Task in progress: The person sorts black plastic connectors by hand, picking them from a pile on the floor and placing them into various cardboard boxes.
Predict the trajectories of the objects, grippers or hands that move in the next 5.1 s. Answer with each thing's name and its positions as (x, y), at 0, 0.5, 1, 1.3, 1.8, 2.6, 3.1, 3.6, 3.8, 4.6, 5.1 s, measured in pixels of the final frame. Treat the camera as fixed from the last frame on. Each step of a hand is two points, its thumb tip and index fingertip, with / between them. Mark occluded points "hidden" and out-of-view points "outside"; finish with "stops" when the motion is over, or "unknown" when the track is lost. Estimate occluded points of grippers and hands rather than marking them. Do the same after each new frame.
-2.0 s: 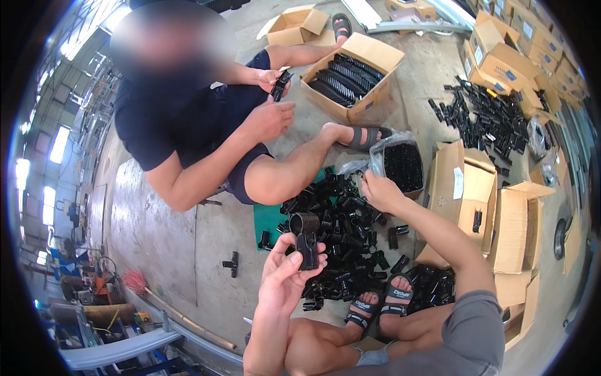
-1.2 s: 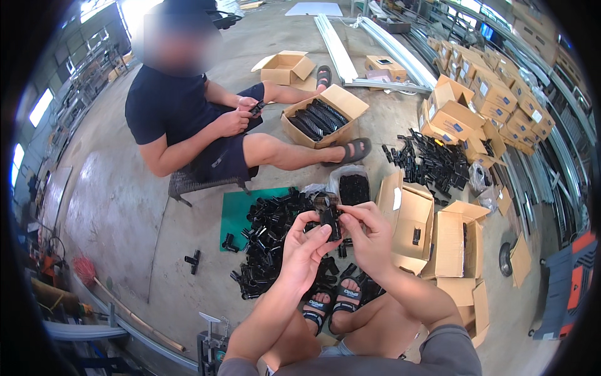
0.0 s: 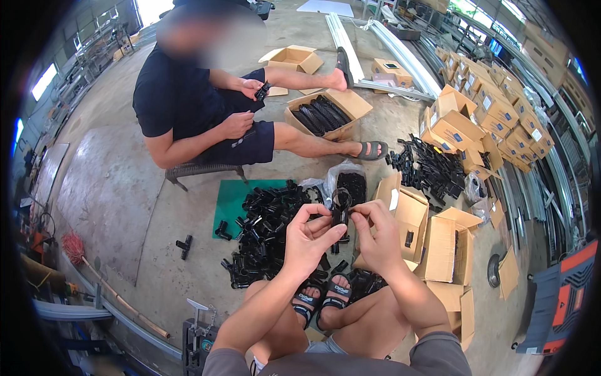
black T-shaped pipe connector: (340, 209) (342, 211) (348, 215) (348, 216) (348, 218) (345, 218) (323, 226) (347, 226) (345, 228) hidden hidden
left hand: (342, 229)/(329, 213) (342, 231)/(330, 215) (346, 237)/(335, 220) (347, 237)/(336, 220) (346, 236)/(335, 220) (341, 230)/(334, 216) (299, 234)/(325, 211) (351, 240)/(339, 222) (345, 242)/(336, 222) (278, 246)/(278, 249) (241, 264)/(237, 262)
right hand: (356, 216)/(356, 211) (358, 218)/(359, 215) (363, 223)/(364, 225) (358, 226)/(363, 227) (357, 225)/(362, 220) (372, 215)/(369, 228) (362, 211)/(357, 209) (348, 210)/(340, 206) (351, 214)/(342, 212) (413, 317)/(408, 323) (423, 331)/(441, 338)

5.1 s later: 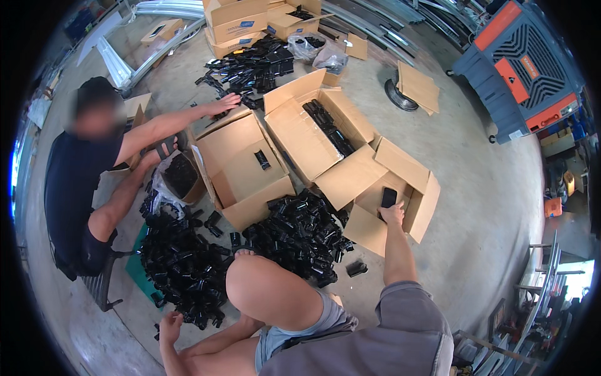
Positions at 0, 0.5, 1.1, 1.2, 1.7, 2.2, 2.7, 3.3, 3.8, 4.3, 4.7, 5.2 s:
smartphone: (389, 198) (392, 204) (239, 204) (221, 227) (168, 307) (166, 321) (166, 322) (171, 296) (149, 294) (180, 250) (205, 248) (183, 255)
flat cardboard sheet: (381, 196) (381, 196) (381, 196) (381, 196) (381, 196) (388, 196) (388, 198) (469, 146) (314, 138) (315, 244) (264, 324) hidden
left hand: (180, 316)/(179, 315) (184, 286)/(180, 275) (240, 202)/(249, 193) (218, 214)/(227, 209) (171, 309)/(169, 309) (171, 323)/(172, 321) (172, 321)/(173, 319) (178, 299)/(178, 292) (159, 290)/(157, 281) (183, 263)/(187, 251) (201, 263)/(209, 254) (188, 263)/(189, 254)
right hand: (379, 210)/(404, 200) (390, 201)/(395, 204) (245, 233)/(257, 189) (261, 236)/(265, 210) (384, 216)/(390, 219) (391, 213)/(402, 216) (402, 215)/(406, 216) (495, 163)/(499, 155) (379, 127)/(375, 114) (360, 218)/(363, 212) (340, 307)/(340, 306) (317, 296)/(321, 294)

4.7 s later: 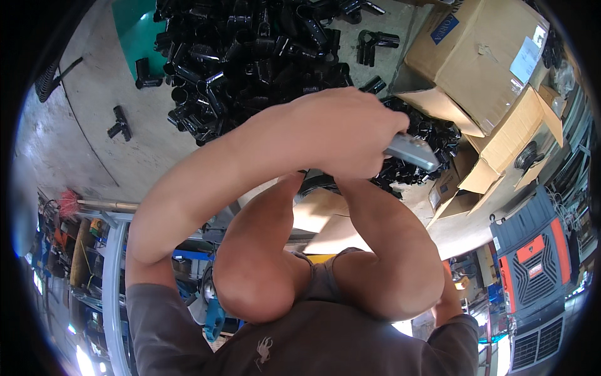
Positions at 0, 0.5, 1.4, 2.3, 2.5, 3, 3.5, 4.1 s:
smartphone: (408, 150) (403, 157) (185, 244) (123, 209) (122, 208) (135, 219) (131, 208) (137, 215)
left hand: (364, 150)/(381, 137) (367, 158)/(377, 136) (203, 241)/(198, 212) (128, 197)/(129, 186) (127, 195)/(128, 183) (137, 206)/(140, 202) (136, 197)/(137, 190) (143, 203)/(142, 195)
right hand: (386, 240)/(383, 234) (381, 217)/(382, 215) (432, 175)/(445, 176) (431, 174)/(448, 175) (432, 174)/(449, 175) (432, 175)/(447, 172) (427, 175)/(447, 168) (432, 179)/(449, 171)

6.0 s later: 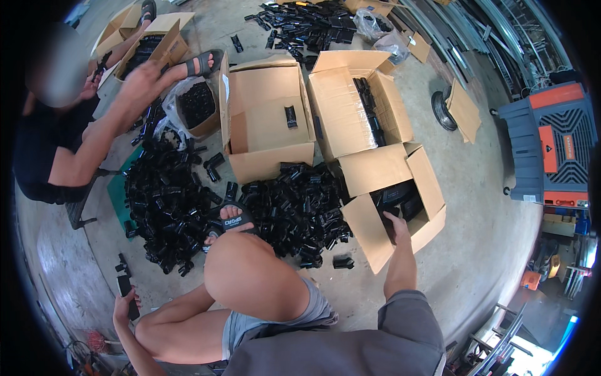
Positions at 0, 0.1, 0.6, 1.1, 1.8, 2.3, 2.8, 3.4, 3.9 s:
stack of black connector halves: (392, 219) (391, 219) (389, 219) (394, 221) (294, 110) (297, 127) stops
right hand: (385, 213)/(386, 215) (384, 212)/(384, 215) (384, 212)/(379, 213) (396, 214)/(393, 212) (280, 119)/(295, 115) (347, 165)/(355, 159) (369, 208)/(398, 196) (369, 207)/(377, 212) (369, 205)/(367, 206)

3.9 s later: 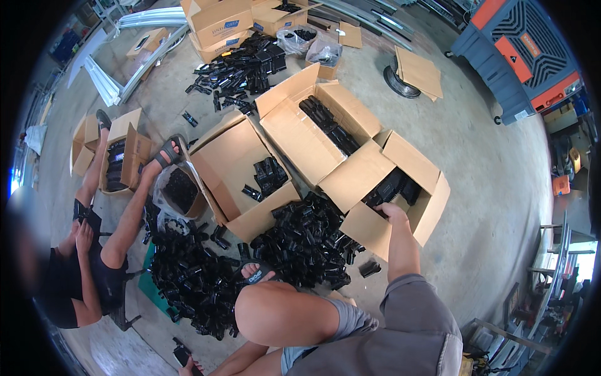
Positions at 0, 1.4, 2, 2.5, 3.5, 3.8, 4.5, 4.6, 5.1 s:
handful of black connector halves: (380, 196) (384, 191) (392, 191) (261, 180) (247, 189) stops
right hand: (375, 205)/(375, 206) (372, 185)/(371, 187) (395, 183)/(395, 179) (252, 175)/(263, 167) (372, 202)/(385, 203) (387, 203)/(396, 192) (386, 199)/(405, 180) stops

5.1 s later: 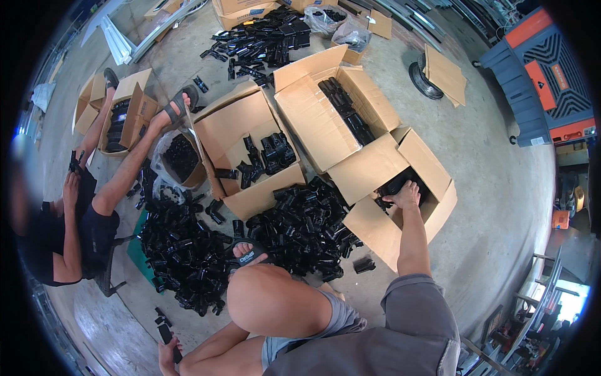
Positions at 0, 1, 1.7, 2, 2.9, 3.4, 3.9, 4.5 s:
smartphone: (170, 342) (172, 346) (173, 346) (177, 342) (174, 329) (170, 329) (201, 272) (282, 214)
handful of black connector halves: (394, 187) (391, 188) (391, 188) (393, 188) (336, 182) (267, 147) (262, 151) (262, 151)
left hand: (175, 338)/(173, 334) (178, 340)/(175, 337) (180, 343)/(178, 339) (185, 342)/(182, 340) (182, 329)/(179, 325) (181, 330)/(176, 324) (208, 278)/(206, 270) (270, 229)/(268, 209)
right hand: (384, 199)/(410, 182) (382, 201)/(405, 176) (378, 202)/(400, 178) (377, 197)/(398, 175) (329, 197)/(333, 161) (263, 168)/(256, 139) (283, 227)/(284, 221) (276, 235)/(298, 202)

